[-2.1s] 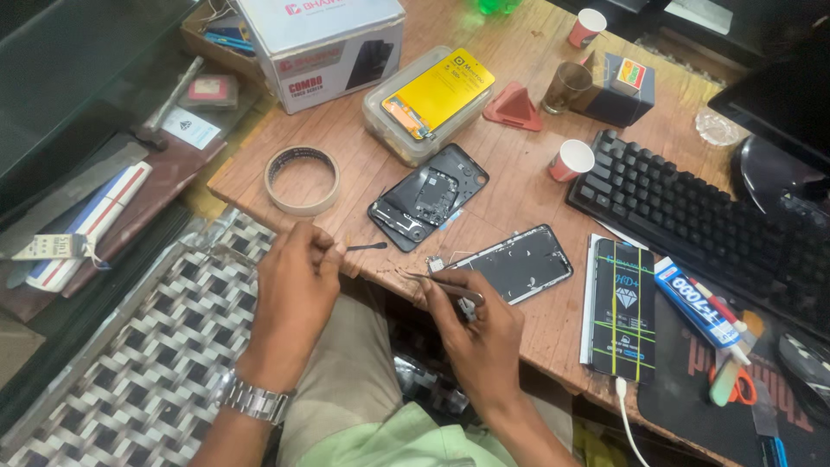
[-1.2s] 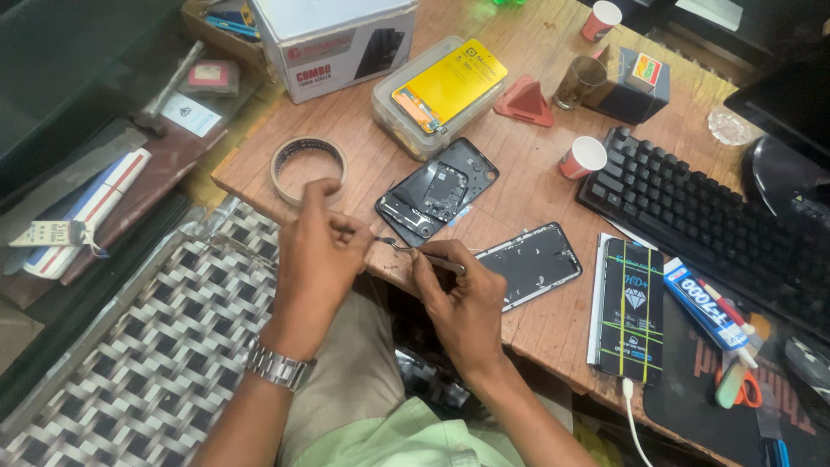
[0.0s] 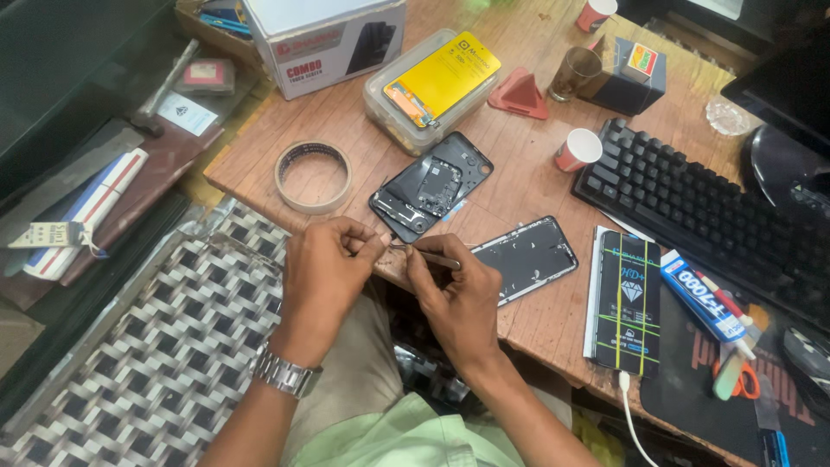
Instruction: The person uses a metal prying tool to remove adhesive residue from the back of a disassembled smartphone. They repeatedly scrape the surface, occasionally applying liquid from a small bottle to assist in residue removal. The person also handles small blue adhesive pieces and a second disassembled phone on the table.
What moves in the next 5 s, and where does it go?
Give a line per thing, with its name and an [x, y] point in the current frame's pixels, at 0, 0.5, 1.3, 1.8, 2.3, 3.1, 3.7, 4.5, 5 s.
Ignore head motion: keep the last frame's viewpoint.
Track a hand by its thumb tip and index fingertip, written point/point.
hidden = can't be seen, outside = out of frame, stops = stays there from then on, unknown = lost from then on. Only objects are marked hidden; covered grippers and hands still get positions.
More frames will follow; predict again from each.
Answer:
metal tweezers: [429, 257] [429, 259] [446, 253] [492, 277] [513, 290] [645, 340] [764, 394] [726, 375] [716, 365]
phone frame with silver edges and adhesive residue: [515, 262] [515, 262] [515, 262] [515, 262] [515, 262] [515, 262] [515, 262] [533, 277] [541, 287]
left hand: [384, 240]/[366, 239] [384, 240]/[357, 240] [383, 240]/[361, 243] [375, 255]/[369, 246] [356, 242]/[363, 231] [352, 248]/[375, 225] [530, 290]/[514, 232] [543, 294]/[540, 249] [552, 301]/[544, 272]
right hand: [411, 251]/[416, 250] [410, 254]/[417, 251] [428, 256]/[435, 249] [469, 281]/[471, 269] [489, 292]/[493, 281] [625, 339]/[623, 326] [770, 395]/[753, 371] [695, 369]/[708, 354] [704, 366]/[701, 348]

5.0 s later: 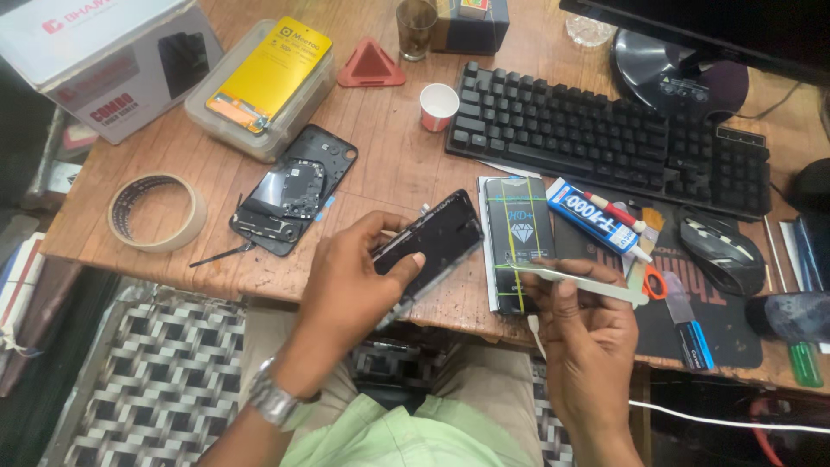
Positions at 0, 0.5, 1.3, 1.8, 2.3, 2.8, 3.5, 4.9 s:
metal tweezers: [578, 282] [500, 273] [450, 263] [424, 270] [425, 265] [444, 245] [437, 242] [549, 222]
phone frame with silver edges and adhesive residue: [423, 249] [391, 319] [372, 321] [368, 319] [367, 320] [375, 319] [375, 321] [386, 320]
left hand: [417, 264]/[408, 235] [385, 303]/[381, 277] [366, 302]/[365, 286] [365, 301]/[365, 285] [366, 299]/[367, 284] [364, 302]/[366, 285] [365, 304]/[366, 287] [375, 304]/[374, 284]
right hand: [565, 286]/[566, 268] [478, 282]/[495, 260] [429, 266]/[443, 253] [405, 273]/[414, 261] [404, 268]/[414, 258] [416, 255]/[426, 244] [418, 253]/[426, 241] [531, 220]/[529, 212]

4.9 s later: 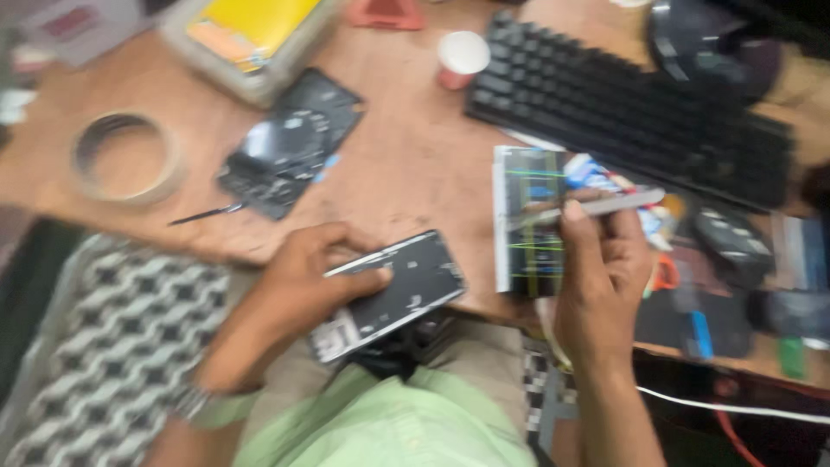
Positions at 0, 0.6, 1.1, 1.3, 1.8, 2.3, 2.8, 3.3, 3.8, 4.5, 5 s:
metal tweezers: [593, 208] outside hidden hidden hidden hidden hidden hidden hidden hidden hidden
phone frame with silver edges and adhesive residue: [388, 293] [423, 280] [424, 261] [428, 281] [446, 305] [452, 307] [448, 294] [435, 258] [449, 255] [453, 254] [456, 255]
small dark brown bottle: [786, 314] [786, 314] outside [827, 292] [640, 258] [644, 251] [634, 235] [593, 200] [549, 195] [510, 203] [508, 208]
left hand: [382, 279]/[381, 255] [409, 285]/[408, 248] [402, 261]/[417, 233] [398, 282]/[416, 260] [410, 297]/[434, 269] [416, 300]/[442, 273] [416, 289]/[438, 268] [408, 253]/[424, 244] [418, 248]/[437, 240] [427, 248]/[443, 238] [429, 256]/[448, 240]
right hand: [574, 203]/[571, 194] outside [793, 290]/[828, 289] [693, 256]/[764, 211] [625, 231]/[647, 195] [635, 245]/[640, 211] [620, 233]/[622, 197] [593, 209]/[596, 172] [569, 216]/[539, 168] [534, 235]/[503, 178] [525, 235]/[501, 176]

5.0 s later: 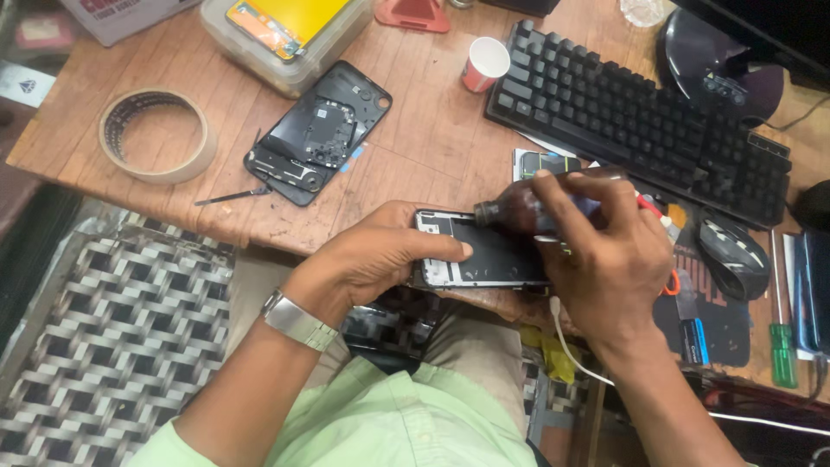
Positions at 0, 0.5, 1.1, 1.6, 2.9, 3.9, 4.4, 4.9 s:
metal tweezers: hidden hidden hidden hidden [547, 266] [494, 219] [495, 218] [499, 212]
phone frame with silver edges and adhesive residue: [485, 252] [474, 259] [463, 239] [460, 236] [435, 244] [419, 245] stops
small dark brown bottle: [551, 205] [513, 198] outside [826, 325] [738, 309] stops
left hand: [460, 251]/[476, 237] [459, 256]/[473, 239] [439, 236]/[444, 233] [436, 230]/[437, 224] [411, 236]/[405, 216] [400, 237]/[398, 218] stops
right hand: [553, 235]/[539, 175] [521, 225]/[497, 175] [783, 246]/outside [788, 320]/[828, 320] [533, 252]/[521, 248] [459, 215]/[468, 211] [465, 212]/[474, 212] [467, 207]/[474, 201]

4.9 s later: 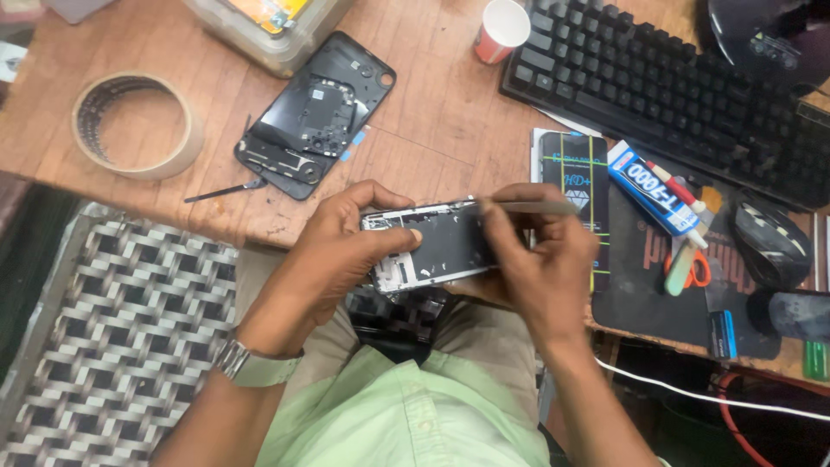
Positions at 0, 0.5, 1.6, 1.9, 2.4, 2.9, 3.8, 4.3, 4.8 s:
metal tweezers: [525, 208] [533, 216] [467, 194] [485, 191] [452, 192] [431, 201] [406, 171] [413, 192] [413, 193]
phone frame with silver edges and adhesive residue: [436, 244] [440, 248] [424, 249] [429, 246] [413, 256] [406, 261] [409, 256] [410, 256] [404, 260]
right hand: [488, 202]/[496, 195] [501, 215]/[505, 207] [441, 207]/[451, 197] [451, 202]/[462, 193] [415, 209]/[426, 198] [391, 216]/[399, 206] [392, 200]/[392, 185] [396, 209]/[396, 202] [387, 211]/[391, 201]

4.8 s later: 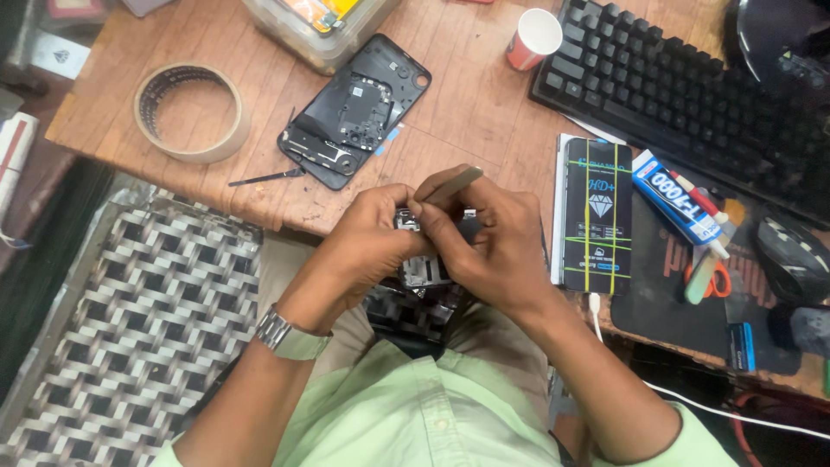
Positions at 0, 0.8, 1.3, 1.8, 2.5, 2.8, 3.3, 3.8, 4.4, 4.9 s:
metal tweezers: [447, 189] [504, 184] [501, 193] [567, 185] [579, 181] [537, 172] [544, 168] [460, 170] [457, 172] [466, 201]
phone frame with silver edges and adhesive residue: [431, 256] [460, 243] [457, 245] [472, 244] [473, 242] [474, 242] [473, 241] [445, 250] [444, 252] [435, 254]
right hand: [422, 206]/[426, 195] [475, 196]/[484, 190] [468, 201]/[475, 196] [532, 197]/[543, 190] [545, 192]/[554, 185] [517, 189]/[521, 184] [499, 186]/[505, 178] [434, 192]/[437, 184] [434, 195]/[441, 185] [438, 207]/[446, 198]

